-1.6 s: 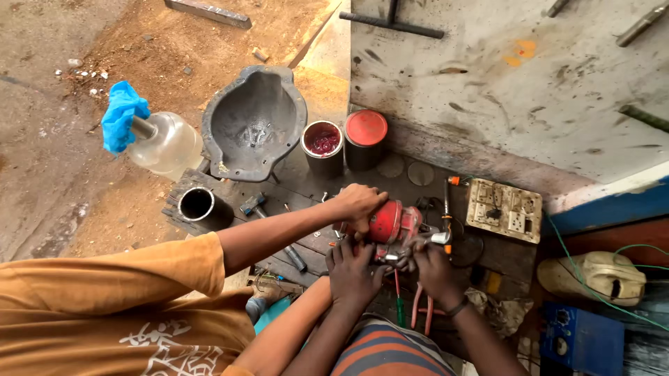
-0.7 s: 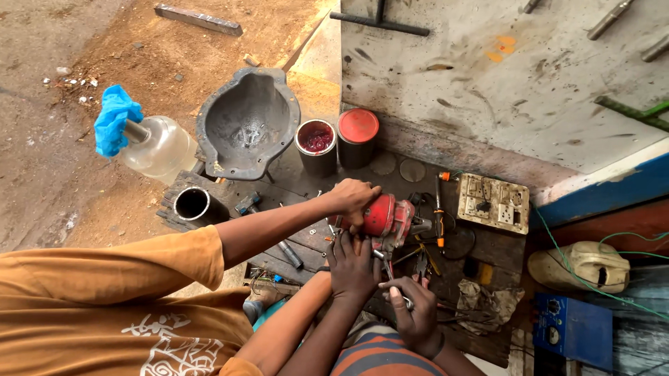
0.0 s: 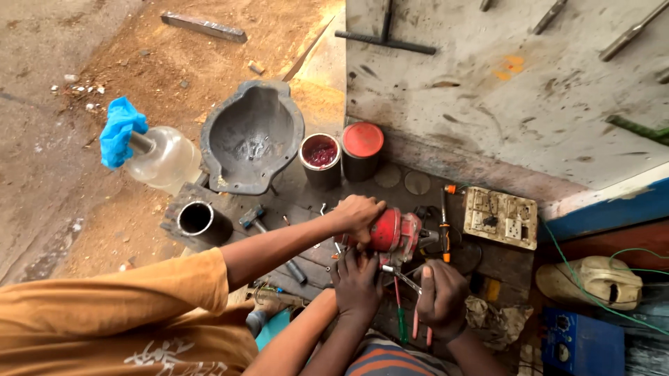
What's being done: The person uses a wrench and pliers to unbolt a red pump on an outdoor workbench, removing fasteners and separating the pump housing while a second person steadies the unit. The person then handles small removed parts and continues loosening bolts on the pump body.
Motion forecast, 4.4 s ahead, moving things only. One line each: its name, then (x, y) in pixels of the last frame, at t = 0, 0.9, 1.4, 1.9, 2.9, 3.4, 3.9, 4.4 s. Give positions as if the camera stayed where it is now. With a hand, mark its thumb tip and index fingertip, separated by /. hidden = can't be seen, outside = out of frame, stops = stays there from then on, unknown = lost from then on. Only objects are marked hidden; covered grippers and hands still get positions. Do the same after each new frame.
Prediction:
red pump with grey metal housing: (389, 236) (382, 237) (391, 240) (412, 248) (412, 248) (372, 233) (373, 234) (393, 239)
silver ring wrench: (410, 282) (404, 241) (417, 247) (433, 278) (423, 344) (427, 309) (420, 308) (411, 287)
left hand: (360, 245)/(375, 211) (359, 247)/(376, 212) (374, 285)/(373, 249) (390, 291)/(380, 256) (416, 327)/(412, 323) (380, 277)/(386, 234) (365, 246)/(365, 214) (386, 259)/(383, 218)
right hand: (428, 267)/(423, 275) (400, 197)/(415, 202) (424, 217)/(423, 231) (433, 241)/(429, 260) (416, 320)/(408, 333) (421, 289)/(412, 296) (416, 288)/(404, 298) (409, 269)/(399, 278)

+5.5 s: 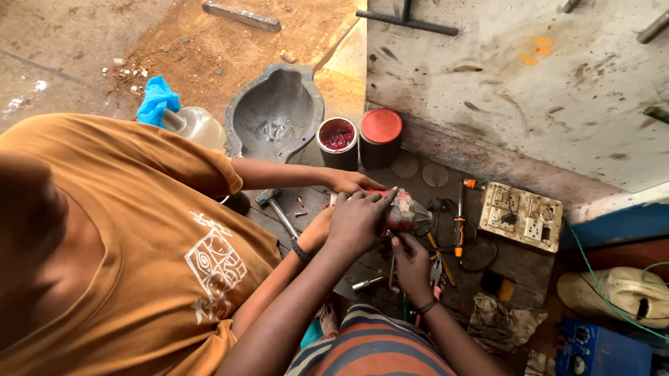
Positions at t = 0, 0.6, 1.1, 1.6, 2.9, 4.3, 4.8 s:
red pump with grey metal housing: (385, 212) (374, 213) (374, 214) (369, 213) (370, 210) (388, 214) (384, 212)
silver ring wrench: (394, 265) (409, 283) (407, 265) (423, 272) (396, 282) (394, 259) (418, 282)
left hand: (392, 245)/(394, 186) (385, 240)/(390, 193) (384, 243)/(392, 187) (379, 232)/(400, 193) (383, 233)/(401, 199) (379, 234)/(400, 202) (385, 240)/(401, 201)
right hand: (394, 240)/(389, 234) (403, 237)/(397, 242) (395, 235)/(393, 231) (405, 231)/(401, 240) (400, 233)/(401, 240) (400, 239)/(400, 233) (411, 238)/(407, 241)

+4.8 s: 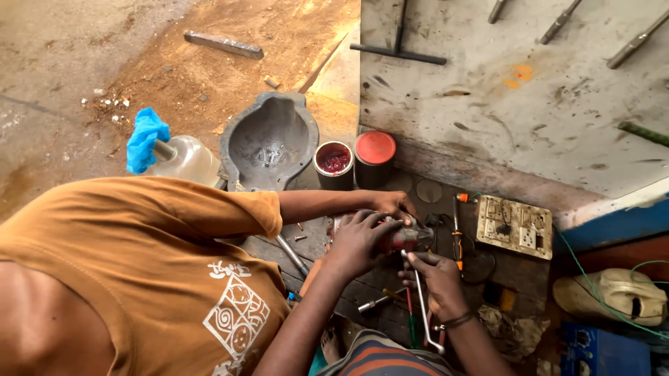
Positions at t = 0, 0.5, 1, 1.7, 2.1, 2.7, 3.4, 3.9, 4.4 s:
silver ring wrench: (421, 299) (393, 273) (407, 296) (421, 298) (414, 296) (407, 285) (410, 294) (424, 294) (407, 285)

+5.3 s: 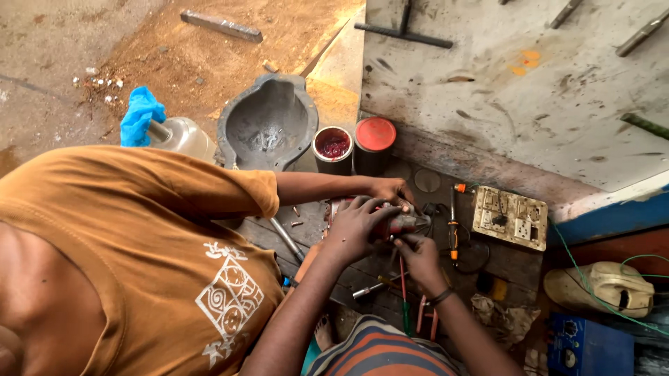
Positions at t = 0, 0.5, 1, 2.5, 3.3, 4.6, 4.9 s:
silver ring wrench: (393, 261) (413, 277) (389, 259) (402, 270) (411, 273) (390, 263) (418, 282)

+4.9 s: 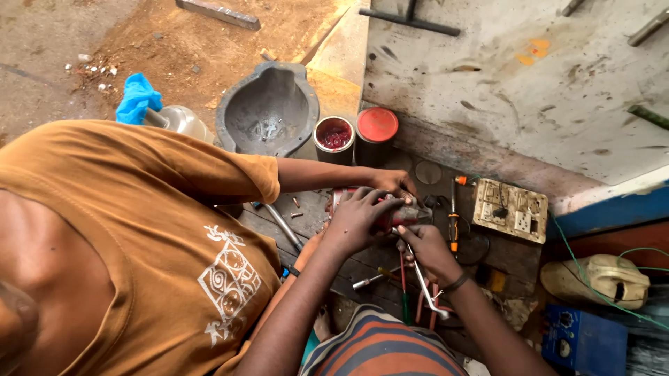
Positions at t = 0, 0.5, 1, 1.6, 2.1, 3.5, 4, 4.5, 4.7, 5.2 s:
silver ring wrench: (419, 275) (389, 255) (400, 265) (409, 279) (406, 268) (430, 270) (411, 271) (427, 276) (430, 261) (419, 271)
left hand: (391, 240)/(401, 200) (383, 239)/(400, 201) (385, 240)/(403, 202) (386, 241)/(404, 201) (384, 236)/(395, 193) (387, 227)/(384, 196) (389, 229)/(384, 200) (387, 233)/(384, 202) (386, 233)/(381, 202) (386, 231)/(384, 197)
right hand: (400, 229)/(397, 242) (396, 233)/(392, 233) (399, 234)/(395, 232) (398, 236)/(395, 238) (400, 237)/(397, 234) (411, 225)/(404, 237) (405, 233)/(398, 239) (418, 235)/(419, 239) (416, 232)/(417, 224) (416, 235)/(414, 233)

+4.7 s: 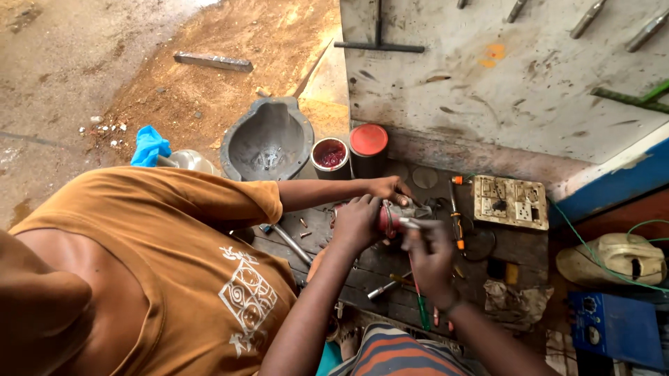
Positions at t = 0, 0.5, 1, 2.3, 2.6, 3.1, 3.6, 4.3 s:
red pump with grey metal housing: (383, 217) (382, 215) (387, 218) (385, 215) (386, 215) (392, 212) (397, 213) (385, 214)
silver ring wrench: (429, 256) (424, 269) (403, 259) (419, 270) (424, 259) (411, 257) (414, 258) (421, 270)
left hand: (386, 236)/(377, 207) (385, 234)/(379, 203) (386, 237)/(380, 205) (379, 223)/(380, 201) (383, 225)/(380, 197) (392, 233)/(379, 201) (388, 225)/(382, 206) (392, 225)/(382, 207)
right hand: (411, 230)/(411, 223) (416, 235)/(413, 233) (402, 235)/(398, 231) (411, 228)/(410, 241) (414, 232)/(411, 244) (405, 232)/(397, 245) (408, 233)/(404, 246) (408, 232)/(407, 244)

